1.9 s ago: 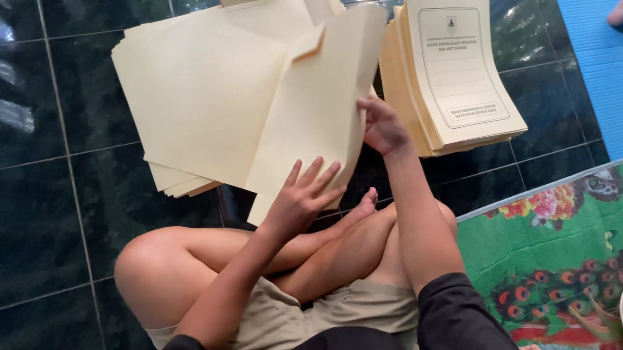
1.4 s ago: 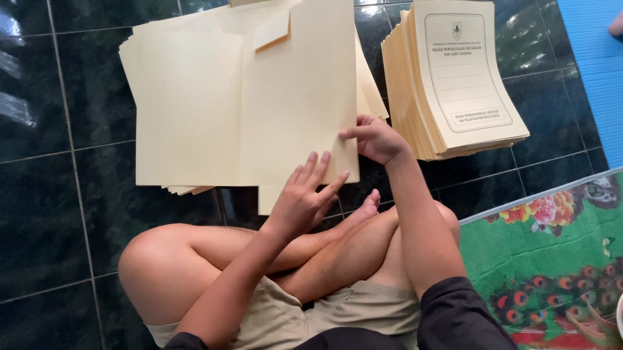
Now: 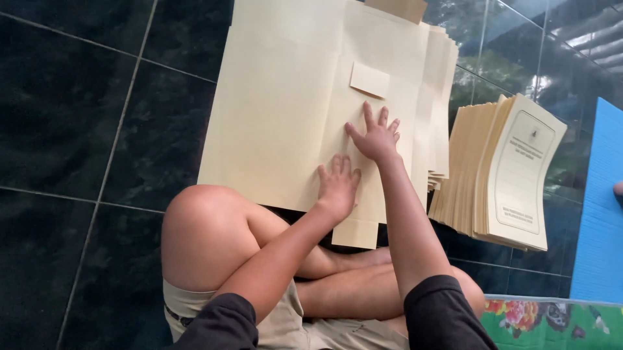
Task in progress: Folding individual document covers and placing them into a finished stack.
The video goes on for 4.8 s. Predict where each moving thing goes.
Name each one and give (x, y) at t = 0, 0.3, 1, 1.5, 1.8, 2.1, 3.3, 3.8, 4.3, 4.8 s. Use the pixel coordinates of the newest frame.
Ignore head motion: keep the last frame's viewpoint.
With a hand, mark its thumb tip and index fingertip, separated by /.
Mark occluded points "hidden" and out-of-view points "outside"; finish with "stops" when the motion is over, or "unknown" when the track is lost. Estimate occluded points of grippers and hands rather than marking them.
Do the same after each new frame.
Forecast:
cream paper document folder: (323, 126) (324, 136) (322, 143) (315, 138) (312, 129) (315, 128) (323, 85) (319, 80) stops
cream paper document folder: (526, 170) (526, 170) (526, 170) (526, 170) (526, 170) (526, 170) (526, 170) (526, 170) (526, 170) (512, 179)
left hand: (353, 202)/(356, 170) (348, 195)/(355, 173) (352, 197)/(356, 172) (352, 204)/(355, 170) (349, 203)/(352, 168) (341, 228)/(356, 181) (372, 213)/(369, 157) (416, 209)/(413, 198) (518, 222)/(487, 230) (503, 218)/(489, 223)
right hand: (346, 125)/(366, 106) (340, 117)/(372, 93) (342, 124)/(357, 66) (348, 120)/(383, 104) (356, 160)/(376, 136) (379, 194)/(402, 166) (425, 179)/(426, 176) (577, 214)/(564, 209) (598, 236)/(586, 231) (587, 223)/(577, 219)

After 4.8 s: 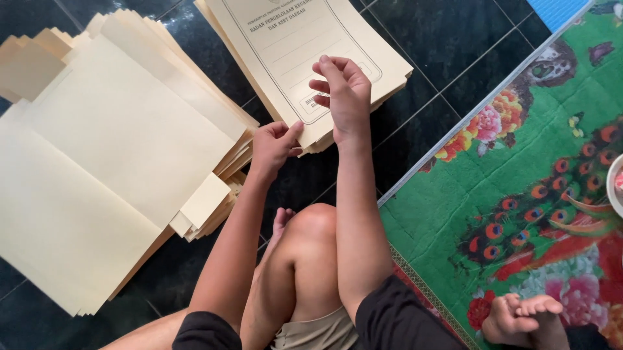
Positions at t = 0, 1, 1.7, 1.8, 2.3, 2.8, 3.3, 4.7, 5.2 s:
cream paper document folder: (92, 170) (92, 170) (92, 170) (92, 170) (92, 170) (82, 186) (51, 197) outside outside
cream paper document folder: (307, 49) (188, 153) (179, 147) (178, 148) (174, 151) (169, 147) (160, 135) (160, 136) (158, 141)
left hand: (299, 123)/(300, 138) (158, 246)/(166, 235) (110, 259)/(118, 265) (121, 259)/(119, 265) (55, 281)/(19, 318) (57, 283)/(21, 311) (41, 296)/(26, 302) (31, 286)/(42, 292) (36, 303)/(5, 312)
right hand: (325, 63)/(321, 64) (226, 175)/(221, 133) (205, 179)/(192, 143) (203, 179)/(190, 143) (203, 174)/(191, 141) (204, 173)/(199, 143) (198, 169)/(193, 136) stops

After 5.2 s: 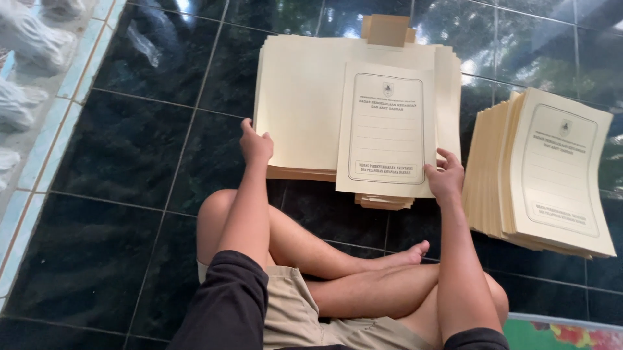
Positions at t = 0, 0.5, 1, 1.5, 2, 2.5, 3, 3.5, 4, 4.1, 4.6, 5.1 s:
cream paper document folder: (386, 128) (388, 131) (388, 130) (388, 130) (392, 127) (387, 132) (380, 128) (367, 117) (349, 112) (347, 111) (343, 116) (351, 130)
left hand: (266, 134)/(249, 122) (288, 132)/(268, 109) (363, 193)/(363, 184) (362, 196)/(360, 182) (366, 180)/(361, 182) (342, 160)/(342, 153) (337, 162)/(355, 140) (343, 171)/(328, 144) (331, 174)/(309, 159) (346, 175)/(329, 161) (392, 203)/(408, 184) (396, 221)/(410, 216)
right hand: (428, 168)/(441, 151) (429, 169)/(440, 156) (424, 174)/(437, 162) (431, 170)/(439, 165) (455, 151)/(441, 161) (414, 176)/(440, 162) (425, 167)/(433, 166) (438, 177)/(434, 170) (438, 184)/(436, 166) (436, 184)/(432, 165) (405, 194)/(401, 168) (434, 172)/(433, 157)

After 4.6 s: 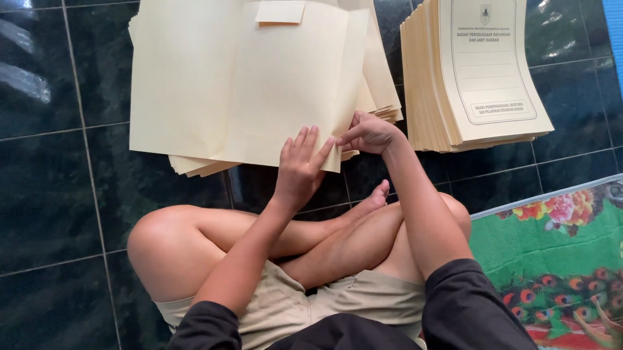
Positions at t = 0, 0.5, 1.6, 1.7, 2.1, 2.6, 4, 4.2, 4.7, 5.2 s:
cream paper document folder: (238, 83) (256, 96) (285, 88) (287, 91) (282, 93) (276, 95) (270, 102) (270, 100) (273, 103) (271, 94)
left hand: (327, 161)/(335, 138) (336, 180)/(348, 171) (324, 190)/(335, 153) (332, 193)/(335, 164) (332, 201)/(339, 140) (321, 177)/(341, 145) (325, 190)/(336, 164) (328, 186)/(335, 160) (329, 186)/(336, 162) (322, 189)/(338, 160)
right hand: (340, 145)/(329, 118) (363, 111)/(358, 93) (393, 81)/(399, 72) (397, 77)/(402, 71) (398, 77)/(393, 77) (386, 87)/(389, 76) (318, 97)/(337, 46) (318, 97)/(335, 44) (322, 101)/(310, 43) (321, 86)/(360, 59)

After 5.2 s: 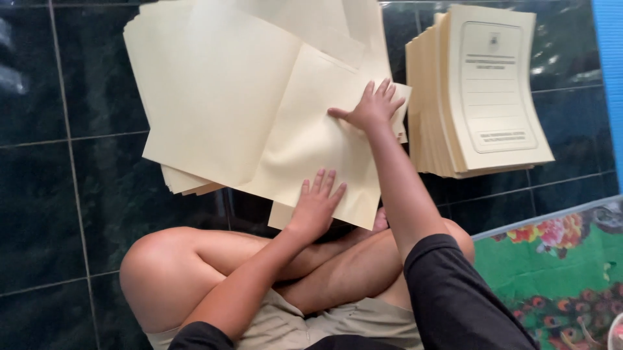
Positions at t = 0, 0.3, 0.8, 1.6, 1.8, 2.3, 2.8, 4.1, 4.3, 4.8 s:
cream paper document folder: (276, 115) (277, 152) (267, 186) (272, 141) (271, 141) (279, 130) (289, 131) (305, 125) (314, 126) (192, 168)
left hand: (325, 215)/(342, 185) (330, 216)/(343, 184) (352, 223)/(345, 170) (302, 189)/(301, 154) (296, 177)/(296, 151) (289, 165)/(291, 148) (305, 177)/(294, 187) (288, 170)/(281, 154) (292, 174)/(287, 150) (289, 166)/(286, 152)
right hand: (330, 110)/(370, 83) (356, 134)/(392, 118) (375, 135)/(375, 126) (388, 142)/(395, 121) (389, 125)/(387, 118) (393, 138)/(391, 124) (346, 143)/(362, 159) (363, 147)/(370, 156) (363, 148)/(376, 133) (372, 155)/(363, 130)

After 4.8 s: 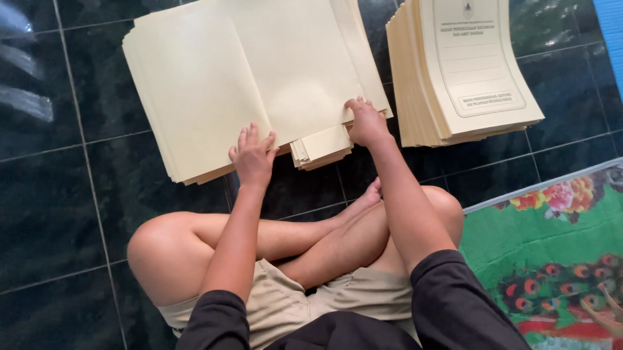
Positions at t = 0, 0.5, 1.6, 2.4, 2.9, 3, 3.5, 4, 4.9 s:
cream paper document folder: (475, 56) (475, 56) (450, 71) (287, 47) (271, 62) (264, 62) (289, 48) (289, 71) (273, 87)
left hand: (278, 148)/(274, 135) (344, 149)/(344, 143) (429, 113)/(421, 112) (250, 144)/(237, 122) (307, 163)/(272, 121) (307, 162)/(272, 121) (287, 148)/(291, 142) (290, 148)/(287, 142) (227, 140)/(211, 126)
right hand: (356, 130)/(345, 108) (476, 70)/(477, 65) (540, 67)/(522, 70) (343, 89)/(337, 87) (292, 119)/(294, 120) (280, 127)/(284, 127) (278, 129)/(289, 118) (286, 118)/(296, 104) (331, 104)/(360, 80)

